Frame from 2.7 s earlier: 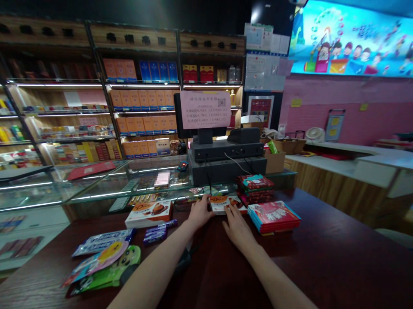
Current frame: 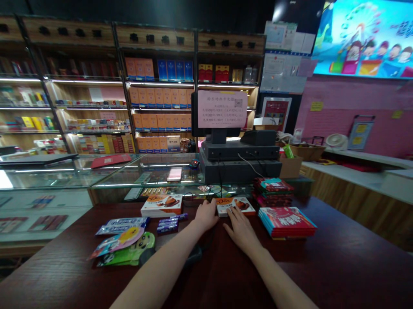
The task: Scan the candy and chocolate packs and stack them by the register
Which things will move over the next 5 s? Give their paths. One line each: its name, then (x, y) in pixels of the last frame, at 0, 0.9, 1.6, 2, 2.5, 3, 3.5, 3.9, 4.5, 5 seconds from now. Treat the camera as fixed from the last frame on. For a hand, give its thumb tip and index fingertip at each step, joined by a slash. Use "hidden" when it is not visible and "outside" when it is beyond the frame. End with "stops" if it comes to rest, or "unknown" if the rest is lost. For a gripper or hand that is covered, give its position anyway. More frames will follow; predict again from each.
white and orange Dove chocolate box: (162, 203) (162, 203) (167, 204) (165, 203) (166, 203) (174, 199) (194, 206) (192, 208) (189, 213) (178, 208)
left hand: (217, 218)/(217, 204) (205, 212)/(206, 197) (158, 207)/(159, 194) (145, 211)/(146, 199) (144, 212)/(146, 199) (150, 205)/(148, 190) (171, 206)/(170, 194) (174, 209)/(164, 189) (169, 212)/(169, 204) (168, 212)/(172, 208)
right hand: (227, 224)/(227, 210) (227, 223)/(228, 209) (202, 215)/(201, 202) (184, 211)/(184, 199) (177, 210)/(177, 199) (187, 207)/(186, 194) (203, 217)/(205, 199) (204, 217)/(202, 205) (205, 216)/(202, 204) (209, 212)/(206, 200)

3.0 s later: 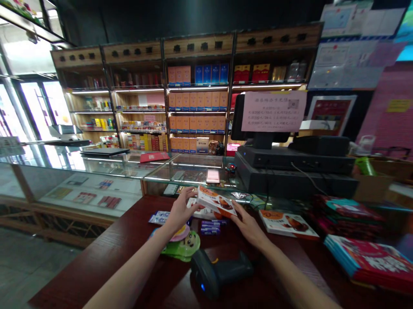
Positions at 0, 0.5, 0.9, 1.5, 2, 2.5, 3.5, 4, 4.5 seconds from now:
white and orange Dove chocolate box: (216, 202) (239, 214) (236, 215) (233, 219) (224, 212) (219, 210) stops
black handheld barcode scanner: (218, 273) (218, 273) (218, 273) (218, 273) (218, 273) (218, 273) (250, 249) (264, 245) (264, 245)
left hand: (198, 205)/(195, 190) (222, 211)/(221, 198) (224, 214)/(213, 191) (219, 216)/(219, 208) (218, 216)/(221, 212) (215, 215)/(217, 211) stops
right hand: (232, 214)/(230, 199) (252, 229)/(251, 209) (253, 229)/(247, 214) (252, 228)/(247, 213) (259, 224)/(254, 210) (236, 263)/(227, 241) (264, 261)/(246, 229) (278, 258)/(260, 223) (277, 259)/(260, 223)

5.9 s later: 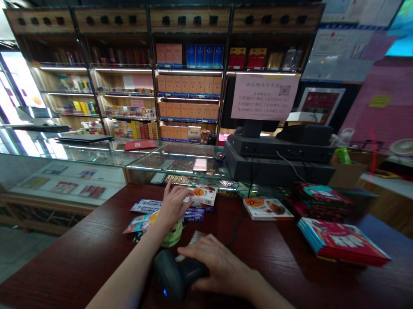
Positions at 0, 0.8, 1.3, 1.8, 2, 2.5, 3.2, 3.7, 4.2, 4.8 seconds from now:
white and orange Dove chocolate box: (201, 195) (208, 199) (213, 199) (220, 197) (222, 192) (231, 186) (253, 195) (264, 203) (262, 204) (272, 206)
black handheld barcode scanner: (177, 273) (190, 263) stops
left hand: (191, 200)/(193, 196) (191, 199)/(193, 194) (193, 200)/(195, 195) (198, 199)/(200, 195) (200, 192)/(200, 188) (208, 187)/(206, 171) (240, 209)/(230, 181) (256, 215)/(244, 192) (253, 215)/(245, 195) (258, 219)/(250, 198)
right hand: (192, 297)/(178, 253) (231, 210)/(235, 195) (236, 207)/(238, 191) (243, 205)/(242, 190) (247, 203)/(246, 186) (254, 203)/(252, 184) (280, 211)/(279, 188) (290, 212)/(284, 194) (284, 218)/(272, 202) (276, 224)/(265, 207)

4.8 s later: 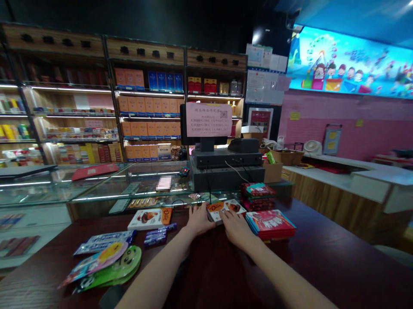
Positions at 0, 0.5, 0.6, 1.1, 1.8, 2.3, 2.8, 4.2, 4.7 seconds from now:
white and orange Dove chocolate box: (150, 218) (150, 218) (150, 218) (150, 218) (150, 218) (150, 218) (150, 218) (132, 222) (122, 220)
left hand: (215, 224)/(209, 206) (216, 225)/(208, 202) (216, 225)/(208, 202) (212, 221)/(209, 205) (214, 219)/(209, 204) (213, 218)/(209, 204) (213, 219)/(209, 204) (141, 221)/(142, 218) (135, 219)/(130, 218)
right hand: (228, 224)/(220, 211) (229, 223)/(220, 210) (229, 223)/(220, 210) (230, 224)/(221, 210) (230, 221)/(221, 209) (231, 220)/(221, 209) (230, 220)/(221, 209) (185, 223)/(177, 213) (165, 219)/(165, 215)

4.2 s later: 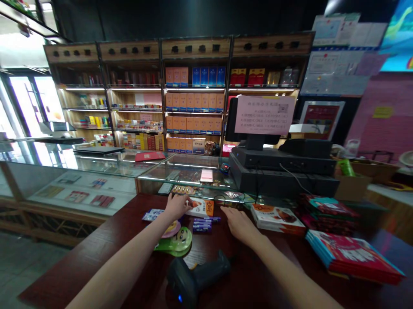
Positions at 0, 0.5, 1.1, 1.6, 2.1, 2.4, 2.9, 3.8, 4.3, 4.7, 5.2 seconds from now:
white and orange Dove chocolate box: (199, 207) (196, 206) (195, 205) (209, 202) (222, 207) (223, 207) (222, 210) (203, 202) (191, 199) (191, 199) (195, 200)
black handheld barcode scanner: (196, 277) (196, 277) (196, 277) (196, 277) (196, 277) (196, 277) (196, 277) (196, 277) (196, 277) (194, 274) (218, 232)
left hand: (190, 206)/(190, 204) (185, 203)/(180, 201) (182, 196)/(180, 195) (187, 200)/(187, 188) (205, 207)/(200, 189) (208, 208)/(200, 188) (206, 215)/(206, 198) (193, 204)/(198, 199) (183, 202)/(187, 197) (183, 203)/(186, 198) (189, 204)/(189, 199)
right hand: (232, 219)/(221, 208) (212, 210)/(210, 206) (211, 208)/(209, 203) (226, 211)/(223, 203) (238, 216)/(237, 208) (239, 217)/(238, 208) (238, 219)/(236, 209) (235, 224)/(230, 212) (212, 281)/(204, 240) (207, 293)/(192, 259) (227, 247)/(219, 222)

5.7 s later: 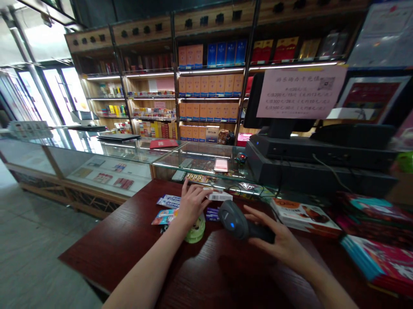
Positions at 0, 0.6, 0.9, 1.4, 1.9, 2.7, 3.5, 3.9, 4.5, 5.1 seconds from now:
white and orange Dove chocolate box: (217, 195) (218, 197) (218, 196) (214, 193) (213, 192) (219, 192) (233, 200) (234, 197) (243, 193) (285, 209)
black handheld barcode scanner: (243, 225) (245, 227) (238, 236) (216, 252) (212, 252) (216, 251) stops
left hand: (210, 199)/(213, 192) (210, 200)/(212, 195) (210, 199)/(212, 194) (206, 196)/(209, 190) (205, 194)/(209, 189) (202, 192)/(207, 188) (208, 194)/(213, 191) (206, 193)/(212, 184) (223, 205)/(220, 185) (267, 219)/(258, 198)
right hand: (250, 238)/(243, 207) (253, 241)/(244, 210) (247, 251)/(236, 214) (226, 271)/(215, 232) (221, 274)/(211, 234) (251, 211)/(248, 200) (265, 205)/(259, 197) (264, 207)/(259, 198) (272, 207)/(268, 197) (309, 229)/(309, 214)

